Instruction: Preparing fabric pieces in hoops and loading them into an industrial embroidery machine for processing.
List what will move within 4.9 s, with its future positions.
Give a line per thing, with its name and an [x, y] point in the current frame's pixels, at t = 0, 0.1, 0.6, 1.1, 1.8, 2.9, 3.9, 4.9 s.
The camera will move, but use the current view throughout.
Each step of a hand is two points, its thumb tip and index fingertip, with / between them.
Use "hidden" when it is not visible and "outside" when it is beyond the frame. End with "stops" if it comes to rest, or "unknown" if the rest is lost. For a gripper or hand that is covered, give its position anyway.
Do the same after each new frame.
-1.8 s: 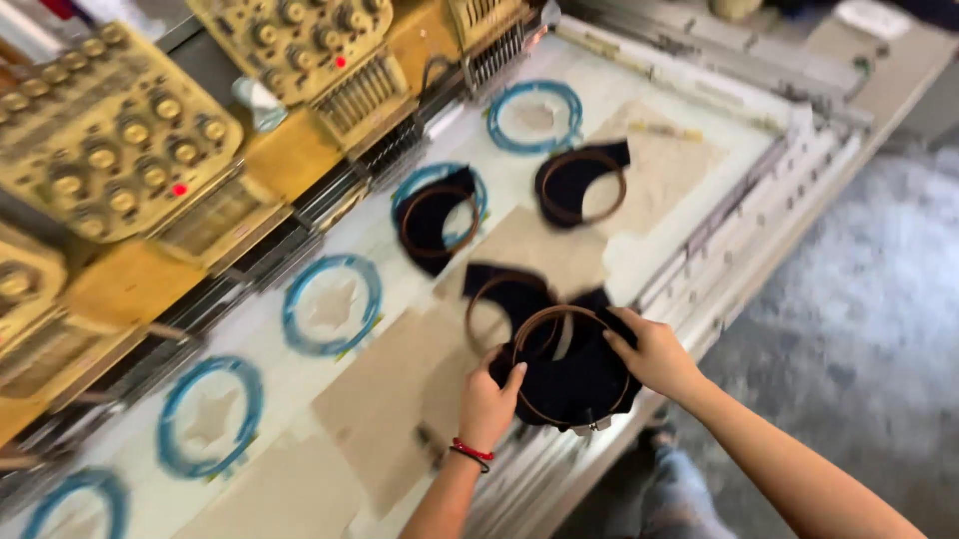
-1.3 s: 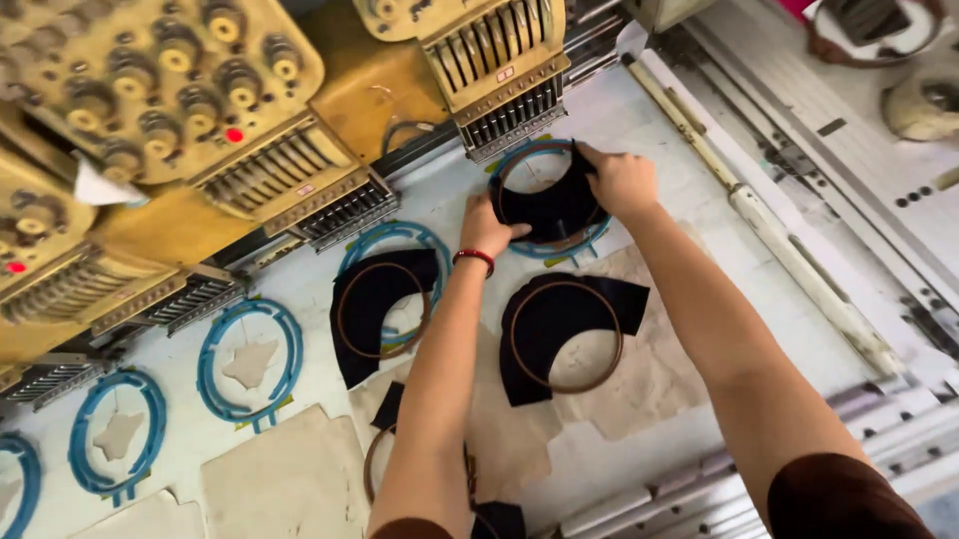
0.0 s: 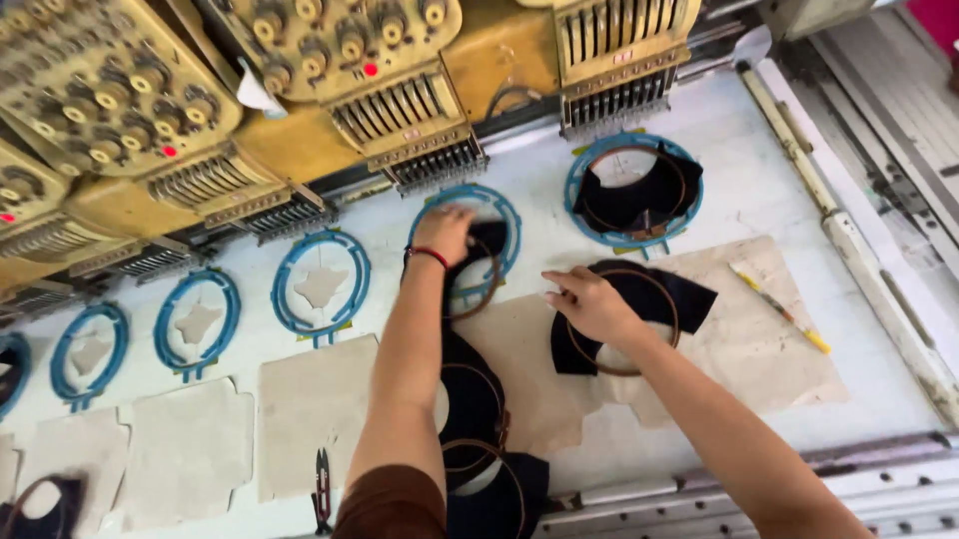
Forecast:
brown hoop with plain dark fabric: [468, 269] [464, 275] [448, 242] stops
brown hoop with plain dark fabric: [629, 317] [629, 317] [629, 317] [629, 317] [611, 329] [348, 286] [327, 281] [353, 275]
brown hoop with plain dark fabric: [468, 407] [468, 407] [468, 407] [468, 407] [425, 425] [352, 432] [352, 432] [138, 465]
brown hoop with plain dark fabric: [482, 491] [482, 491] [482, 491] [482, 491] [482, 491] [482, 491] [482, 491] [183, 465]
left hand: [469, 238]/[473, 215] [445, 229]/[439, 231] [417, 237]/[401, 203] [443, 279]/[422, 226] [386, 413]/[384, 389] [285, 282]/[283, 281] [276, 312]/[244, 294] [125, 424]/[137, 399]
right hand: [545, 295]/[543, 275] [525, 296]/[531, 273] [494, 229]/[510, 201] [478, 221]/[475, 199] [559, 368]/[574, 362] [332, 265]/[337, 253] [347, 287]/[337, 258] [161, 443]/[154, 426]

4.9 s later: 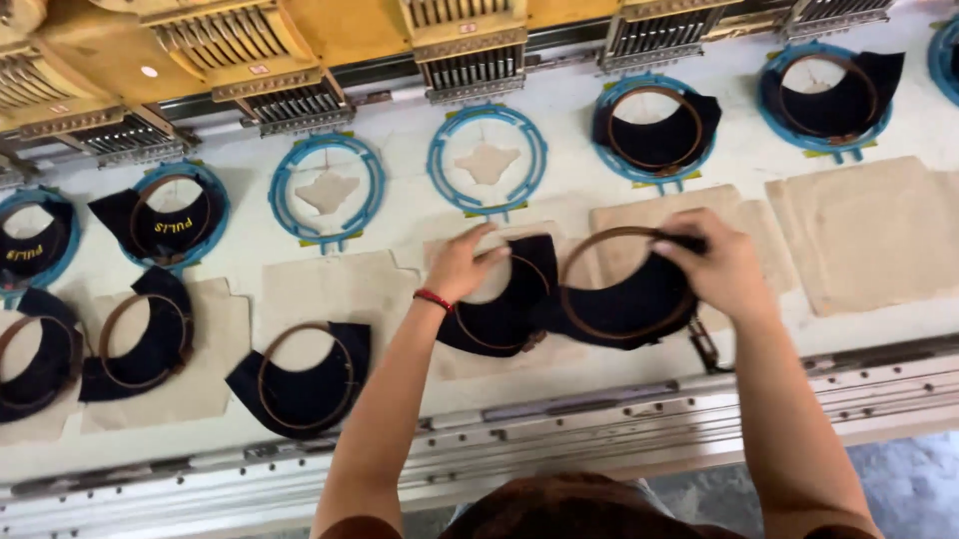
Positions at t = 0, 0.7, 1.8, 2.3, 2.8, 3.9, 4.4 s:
brown hoop with plain dark fabric: [502, 299] [500, 296] [500, 296] [500, 296] [457, 302] [330, 187] [327, 197]
brown hoop with plain dark fabric: [628, 284] [500, 183] [495, 164] [486, 159] [502, 166] stops
brown hoop with plain dark fabric: [306, 377] [306, 377] [306, 377] [306, 377] [306, 377] [306, 377] [316, 393]
left hand: [504, 247]/[495, 225] [457, 169]/[452, 160] [443, 135]/[443, 119] [444, 173]/[410, 140] [417, 289]/[409, 275] [284, 171]/[293, 179] [271, 379]/[266, 355]
right hand: [660, 245]/[668, 221] [530, 156]/[536, 139] [530, 152]/[522, 124] [554, 128]/[565, 129] [476, 261]/[490, 241] [371, 181]/[372, 156] [321, 382]/[339, 342]

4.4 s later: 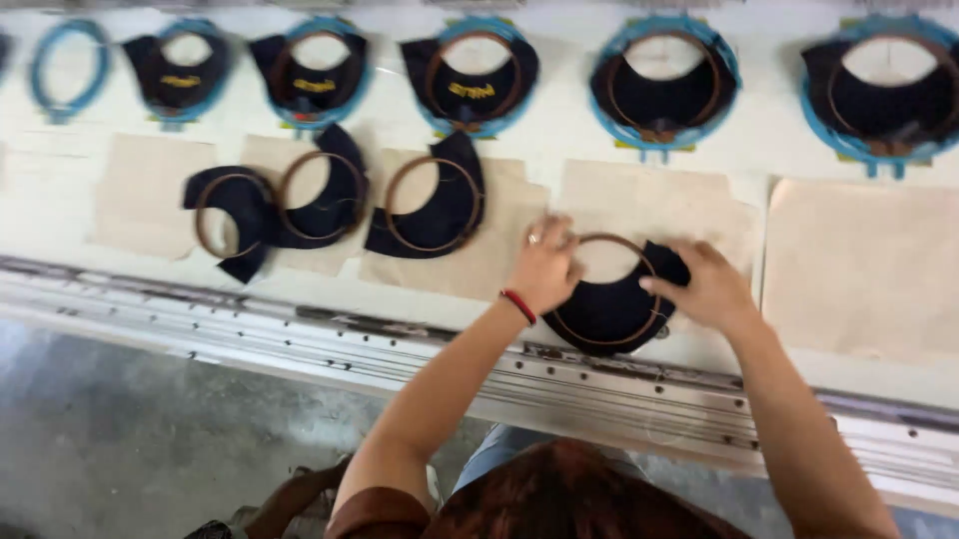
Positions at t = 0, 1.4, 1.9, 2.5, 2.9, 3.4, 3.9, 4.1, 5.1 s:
brown hoop with plain dark fabric: [607, 292] [451, 318] [465, 301] stops
brown hoop with plain dark fabric: [432, 202] [432, 202] [432, 202] [432, 202] [432, 202] [432, 202] [428, 204] [426, 198] [467, 69]
brown hoop with PULIS embroidered fabric: [472, 78] [472, 78] [478, 79] [461, 58] [459, 41] [467, 97] [557, 239] [557, 242] [558, 230]
left hand: [579, 265]/[577, 239] [413, 237]/[420, 233] [463, 72]/[454, 67] [415, 57]/[419, 45] [434, 90]/[407, 38] [414, 67]/[419, 69] [416, 165]/[394, 165] [390, 165]/[391, 158] [429, 80]/[420, 68]
right hand: [646, 282]/[665, 244] [479, 319]/[489, 297] [516, 170]/[519, 148] [507, 52]/[509, 55] [489, 23]/[497, 40] [478, 89]/[485, 87] [575, 228]/[585, 224] [573, 211]/[601, 183] [507, 42]/[498, 26]

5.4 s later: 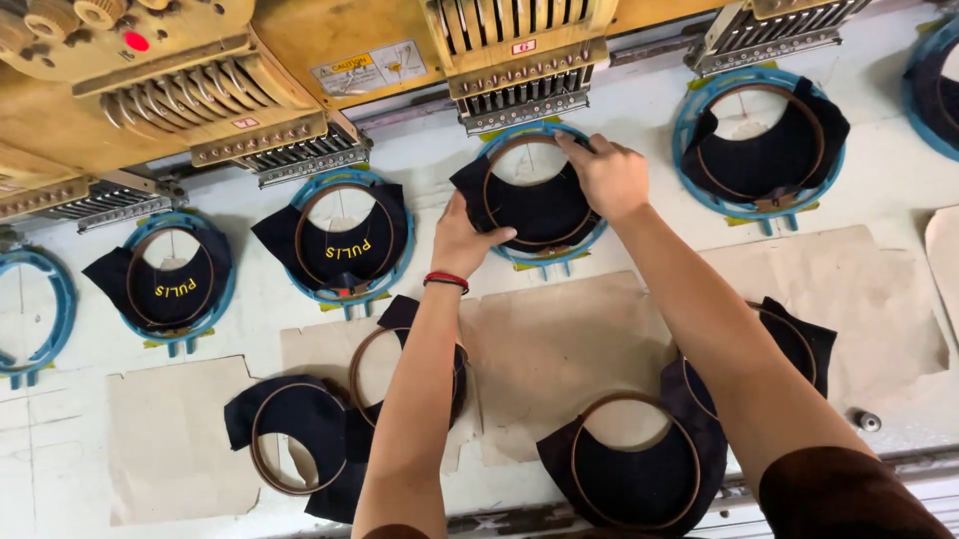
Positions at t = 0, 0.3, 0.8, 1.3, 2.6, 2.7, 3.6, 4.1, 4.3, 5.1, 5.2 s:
brown hoop with plain dark fabric: [635, 463] [635, 463] [635, 463] [635, 463] [314, 479] [297, 474] stops
brown hoop with PULIS embroidered fabric: [749, 367] [749, 367] [749, 367] [749, 367] [468, 409] [444, 412] [388, 454] stops
brown hoop with PULIS embroidered fabric: [343, 237] [343, 237] [343, 237] [343, 237] [343, 237] [343, 237] [358, 234] [340, 225] [347, 255] [605, 347] [607, 372]
left hand: [511, 233]/[473, 192] [518, 235]/[475, 177] [523, 236]/[491, 174] [463, 216]/[423, 188] [275, 455]/[262, 430] [254, 446]/[243, 422] [338, 241]/[338, 244] [307, 289]/[233, 219] [261, 251]/[282, 244] [323, 282]/[323, 269] [359, 336]/[345, 331]
right hand: [571, 153]/[565, 143] [580, 160]/[563, 143] [538, 170]/[536, 137] [674, 179]/[678, 149] [499, 410]/[505, 386] [477, 411]/[485, 389] [350, 303]/[339, 284] [341, 274]/[344, 280] [317, 304]/[324, 310] [547, 401]/[543, 404] [516, 399]/[523, 378]

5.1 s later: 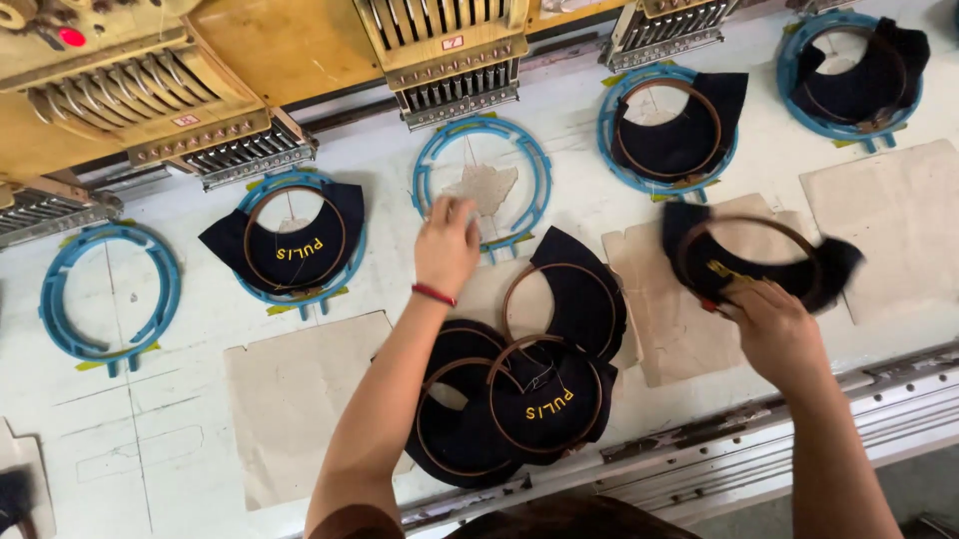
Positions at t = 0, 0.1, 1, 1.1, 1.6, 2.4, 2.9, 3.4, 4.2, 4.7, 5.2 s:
brown hoop with plain dark fabric: [562, 307] [562, 307] [482, 174] [481, 173] [473, 172] [481, 188] stops
brown hoop with PULIS embroidered fabric: [754, 262] [761, 284] [756, 290] [756, 290] [756, 290] [756, 290] [709, 337] [582, 419] [544, 406] stops
brown hoop with PULIS embroidered fabric: [294, 238] [294, 238] [294, 238] [294, 238] [294, 238] [294, 238] [294, 238] [294, 238] [313, 235] [294, 242] [337, 318]
left hand: [470, 225]/[474, 210] [511, 276]/[490, 275] [436, 189]/[424, 181] [438, 187]/[427, 177] [438, 186]/[414, 166] [335, 267]/[320, 250] [464, 389]/[457, 377] [422, 415]/[417, 391] [303, 236]/[301, 240] [192, 247]/[213, 244] [313, 249]/[322, 242]
right hand: [741, 301]/[733, 306] [707, 304]/[708, 285] [519, 145]/[515, 124] [517, 140]/[512, 122] [510, 140]/[505, 128] [641, 215]/[657, 186] [679, 366]/[670, 369] [568, 502]/[560, 507] [322, 403]/[309, 390] [294, 287]/[293, 287] [259, 389]/[252, 386]

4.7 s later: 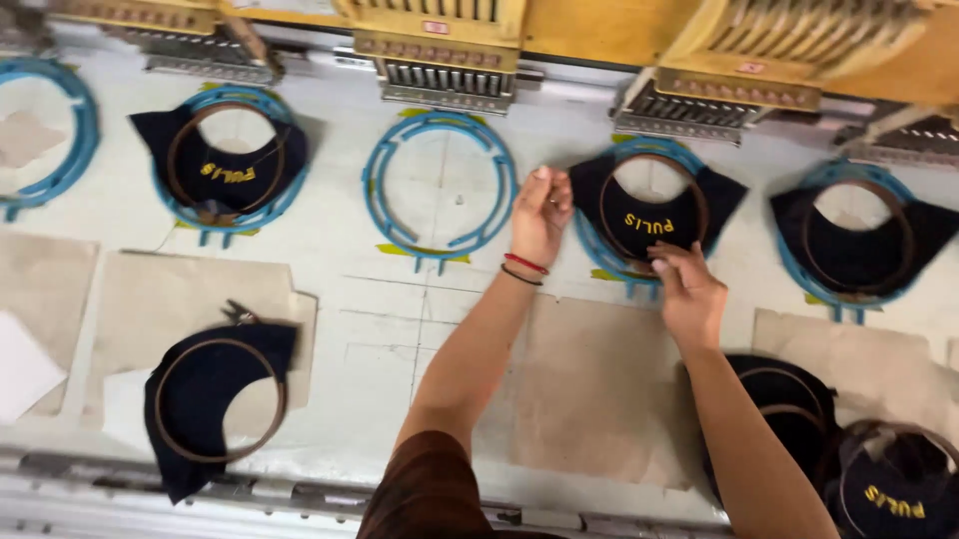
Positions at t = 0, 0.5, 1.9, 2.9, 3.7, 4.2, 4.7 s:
brown hoop with plain dark fabric: [772, 449] [772, 449] [638, 223] stops
brown hoop with plain dark fabric: [772, 385] [772, 385] [772, 385] [765, 436] [505, 497] [440, 474] [356, 476]
brown hoop with PULIS embroidered fabric: [653, 208] [652, 300] outside outside hidden hidden hidden
brown hoop with PULIS embroidered fabric: [225, 157] [225, 157] [225, 157] [225, 157] [225, 157] [261, 169] [197, 171]
left hand: [549, 172]/[565, 176] [638, 219]/[635, 213] [609, 198]/[598, 189] [567, 303]/[558, 255] [202, 441]/[210, 426] [241, 167]/[238, 158] [177, 202]/[169, 173]
right hand: [662, 259]/[657, 258] [694, 367]/[686, 361] [698, 208]/[707, 189] [706, 390]/[766, 365] outside/[489, 517] [427, 508]/[444, 494] [341, 434]/[363, 423]

